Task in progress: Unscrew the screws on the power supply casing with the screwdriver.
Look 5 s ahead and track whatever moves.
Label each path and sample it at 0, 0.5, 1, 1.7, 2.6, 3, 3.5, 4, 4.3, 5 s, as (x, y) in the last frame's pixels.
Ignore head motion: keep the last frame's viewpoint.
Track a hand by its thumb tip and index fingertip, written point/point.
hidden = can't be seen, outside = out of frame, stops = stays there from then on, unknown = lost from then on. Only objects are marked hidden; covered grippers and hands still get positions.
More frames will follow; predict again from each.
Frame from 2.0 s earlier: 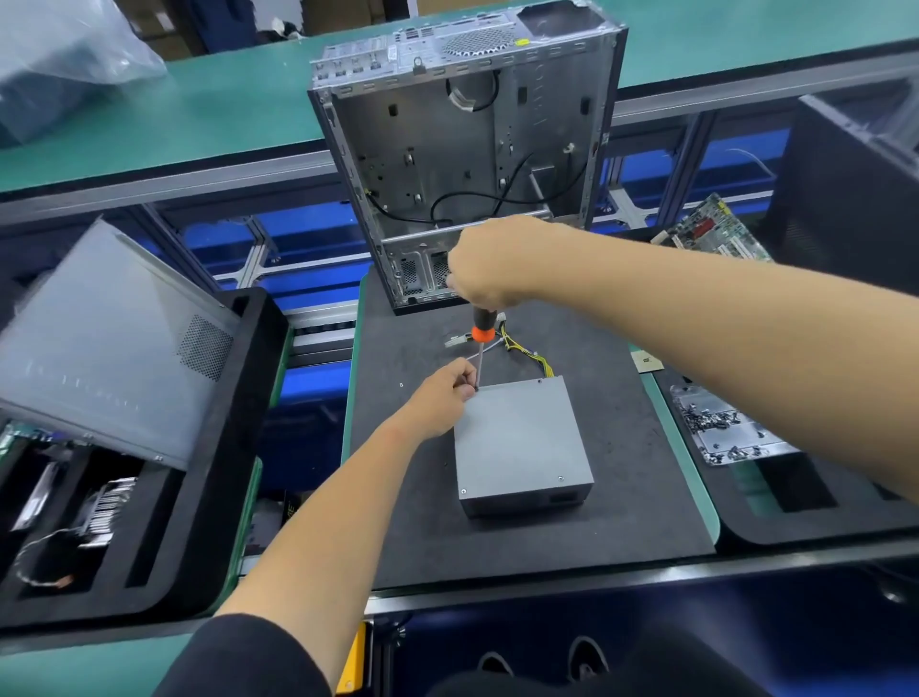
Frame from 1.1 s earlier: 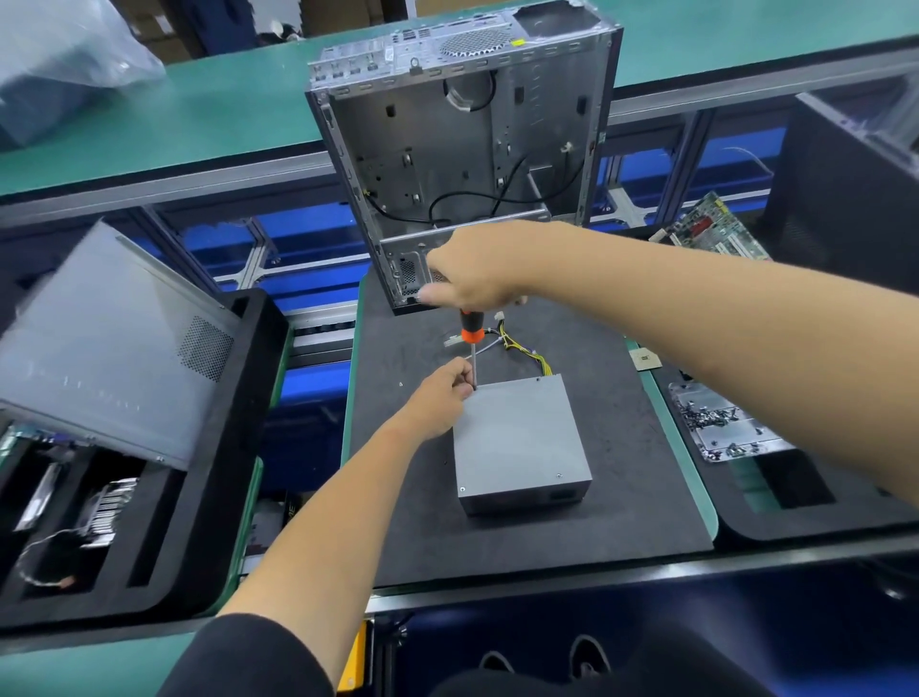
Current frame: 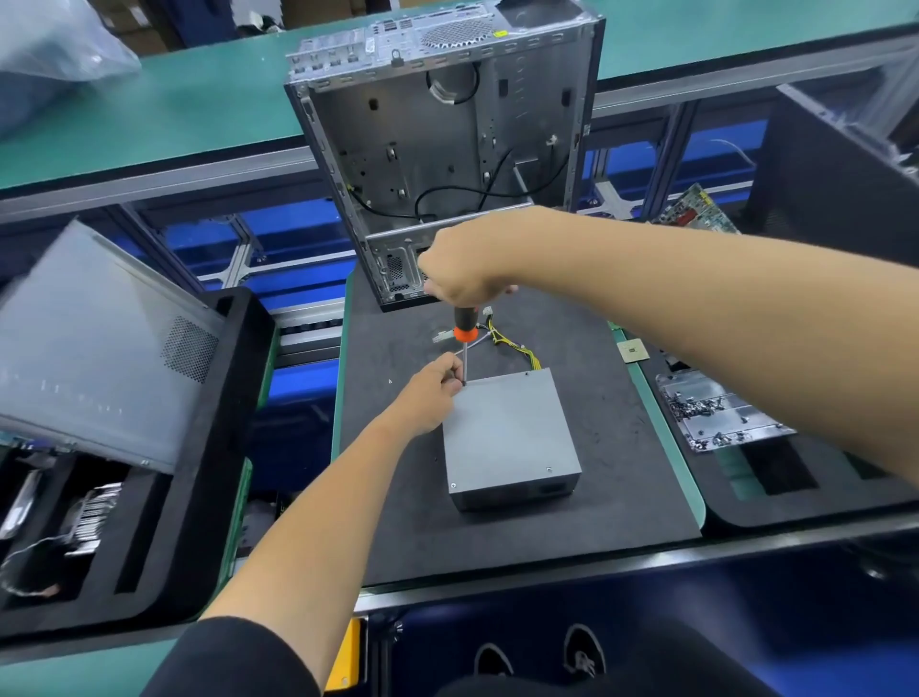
right hand: (444, 280)/(464, 283) (416, 293)/(432, 287) (445, 281)/(457, 280) (438, 287)/(453, 285) (450, 280)/(487, 281) (457, 316)/(450, 311) (441, 290)/(476, 299) (451, 314)/(453, 314) (434, 298)/(442, 286) (427, 297)/(435, 288)

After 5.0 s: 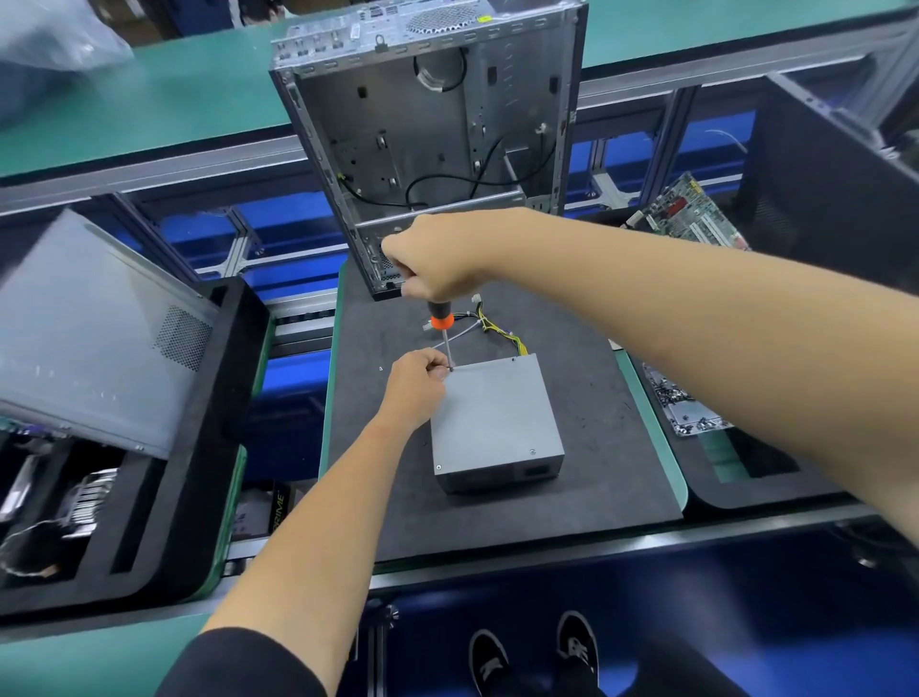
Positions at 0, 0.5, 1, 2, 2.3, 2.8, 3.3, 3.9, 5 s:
orange and black screwdriver: (441, 318) (442, 317) (438, 318) (434, 322) (440, 322) (436, 316) (432, 318) (438, 316) (508, 297)
right hand: (409, 280)/(418, 272) (402, 263)/(438, 266) (400, 268)/(431, 263) (421, 291)/(407, 291) (401, 271)/(428, 276) (394, 264)/(431, 268) (420, 285)/(417, 291) (411, 276)/(430, 273) (518, 292)/(524, 285)

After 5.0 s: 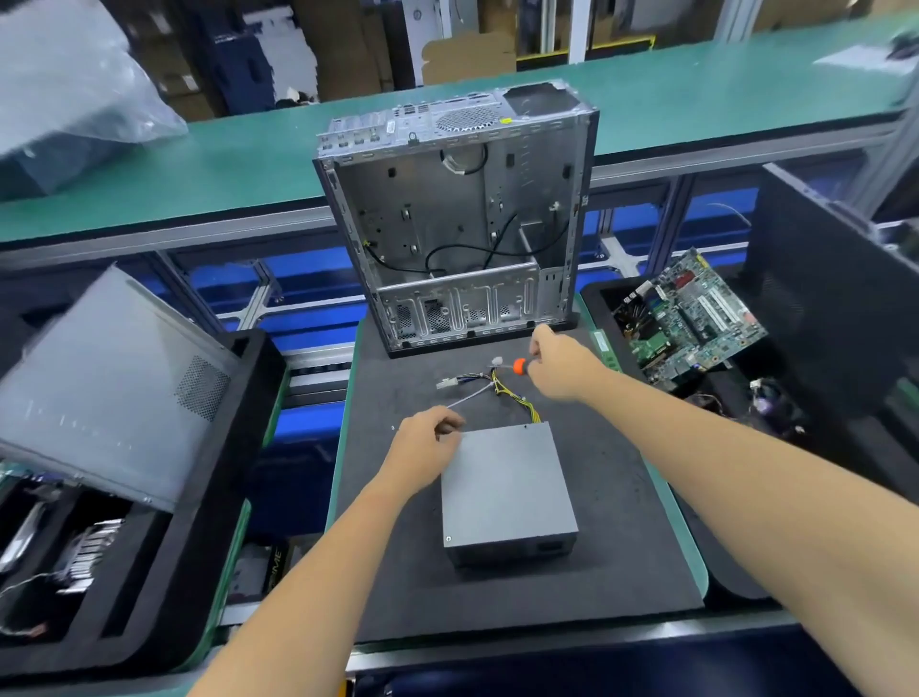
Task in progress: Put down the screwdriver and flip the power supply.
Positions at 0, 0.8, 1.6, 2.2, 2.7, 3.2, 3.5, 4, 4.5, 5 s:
orange and black screwdriver: (523, 366) (571, 462) stops
gray metal power supply: (507, 492) (506, 491) (496, 478) (494, 472) (494, 477) stops
left hand: (452, 434)/(462, 426) (457, 430)/(462, 458) (450, 410)/(439, 441) (449, 412)/(442, 420) (448, 422)/(447, 422) (447, 421)/(446, 426) (454, 421)/(447, 423) (444, 423)/(439, 426) stops
right hand: (532, 361)/(539, 355) (533, 408)/(539, 429) (504, 390)/(532, 415) (512, 412)/(519, 412) (518, 417)/(519, 413) (516, 417)/(519, 415) (525, 424)/(521, 418) (514, 421)/(516, 418) (483, 406)/(505, 415) (506, 417)/(506, 415)

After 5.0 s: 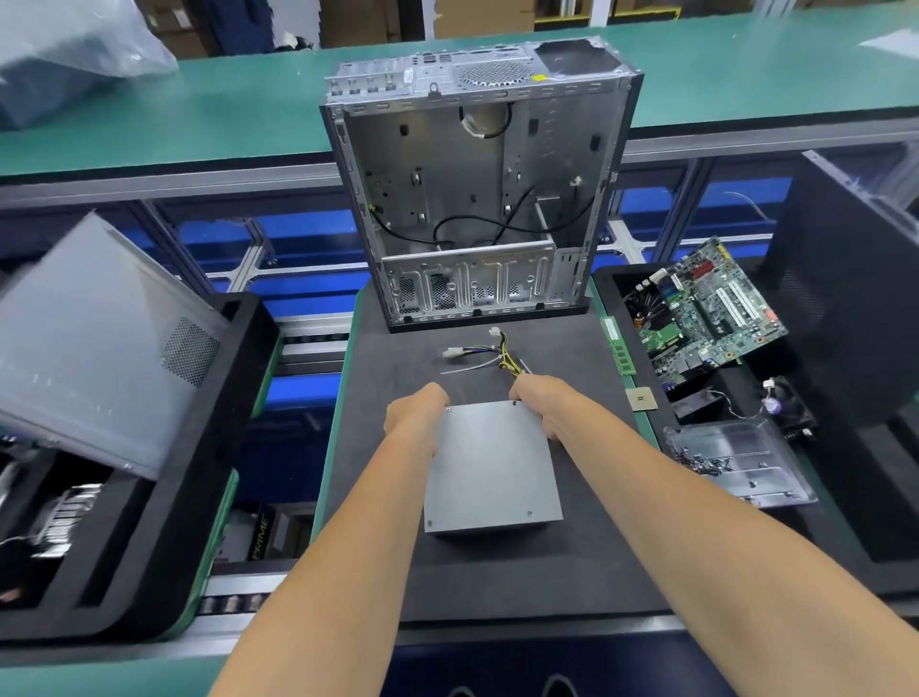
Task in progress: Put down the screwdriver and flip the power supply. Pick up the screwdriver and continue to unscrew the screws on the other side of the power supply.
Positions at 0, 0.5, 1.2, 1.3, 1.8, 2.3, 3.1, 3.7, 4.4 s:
orange and black screwdriver: hidden hidden hidden hidden (537, 378) (558, 407) (463, 314) (399, 458) (404, 464)
left hand: (443, 408)/(434, 407) (444, 407)/(438, 405) (433, 418)/(428, 415) (433, 415)/(431, 414) (436, 404)/(433, 410) (515, 413)/(507, 405) (407, 414)/(411, 406) (416, 507)/(422, 505) (415, 502)/(425, 501)
right hand: (513, 404)/(511, 401) (524, 408)/(526, 400) (512, 405)/(513, 404) (512, 402)/(513, 401) (501, 387)/(508, 407) (563, 388)/(572, 390) (469, 302)/(483, 287) (378, 430)/(406, 405) (383, 434)/(411, 399)

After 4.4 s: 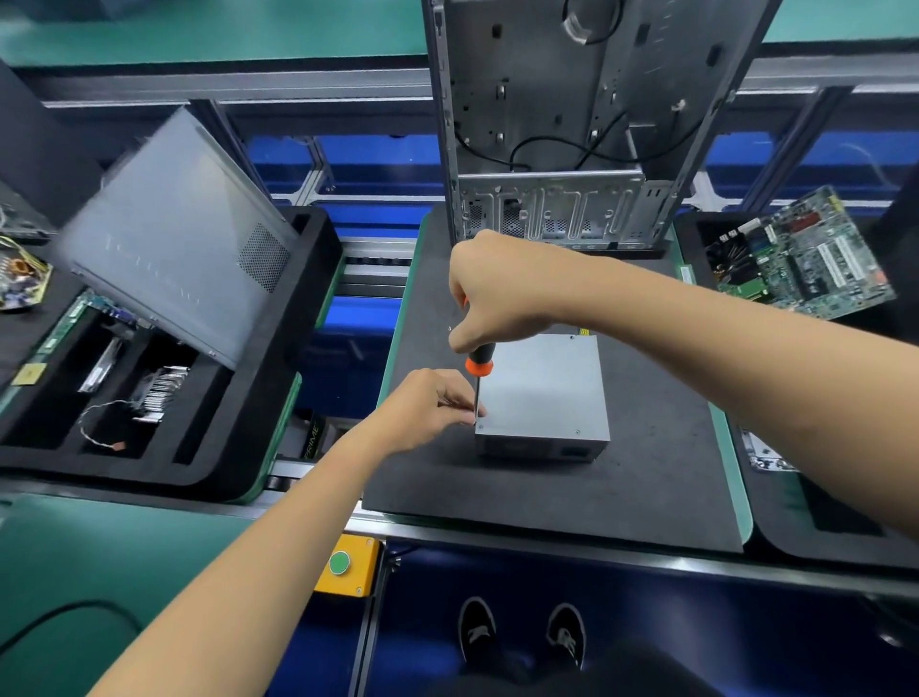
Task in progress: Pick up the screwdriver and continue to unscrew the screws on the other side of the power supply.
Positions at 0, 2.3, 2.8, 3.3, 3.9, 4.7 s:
orange and black screwdriver: (480, 364) (481, 386) (481, 385) (484, 382) (478, 378) (469, 388)
left hand: (473, 413)/(483, 413) (478, 430)/(483, 428) (470, 428)/(478, 417) (475, 432)/(482, 424) (495, 445)/(498, 365) (488, 438)/(493, 372)
right hand: (460, 334)/(496, 299) (437, 359)/(471, 353) (481, 375)/(466, 368) (492, 364)/(461, 358) (460, 365)/(465, 354) (471, 372)/(442, 363)

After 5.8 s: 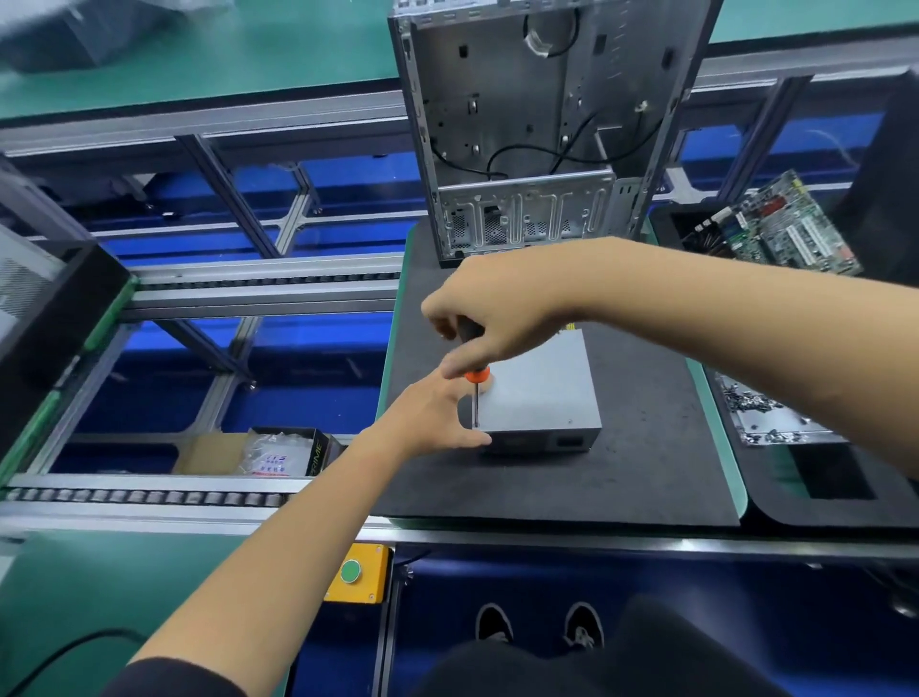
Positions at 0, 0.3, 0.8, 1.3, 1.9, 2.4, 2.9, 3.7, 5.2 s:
left hand: (490, 437)/(485, 379) (488, 434)/(485, 374) (488, 434)/(485, 374) (484, 436)/(474, 391) (484, 435)/(470, 392) (481, 426)/(489, 377) (481, 425)/(486, 382) (465, 414)/(477, 393) (471, 421)/(472, 421)
right hand: (448, 354)/(463, 336) (468, 359)/(449, 360) (468, 371)/(446, 365) (463, 364)/(455, 352) (483, 354)/(456, 359) (474, 355)/(454, 356) (470, 348)/(446, 337) (444, 325)/(457, 319) (466, 335)/(464, 321)

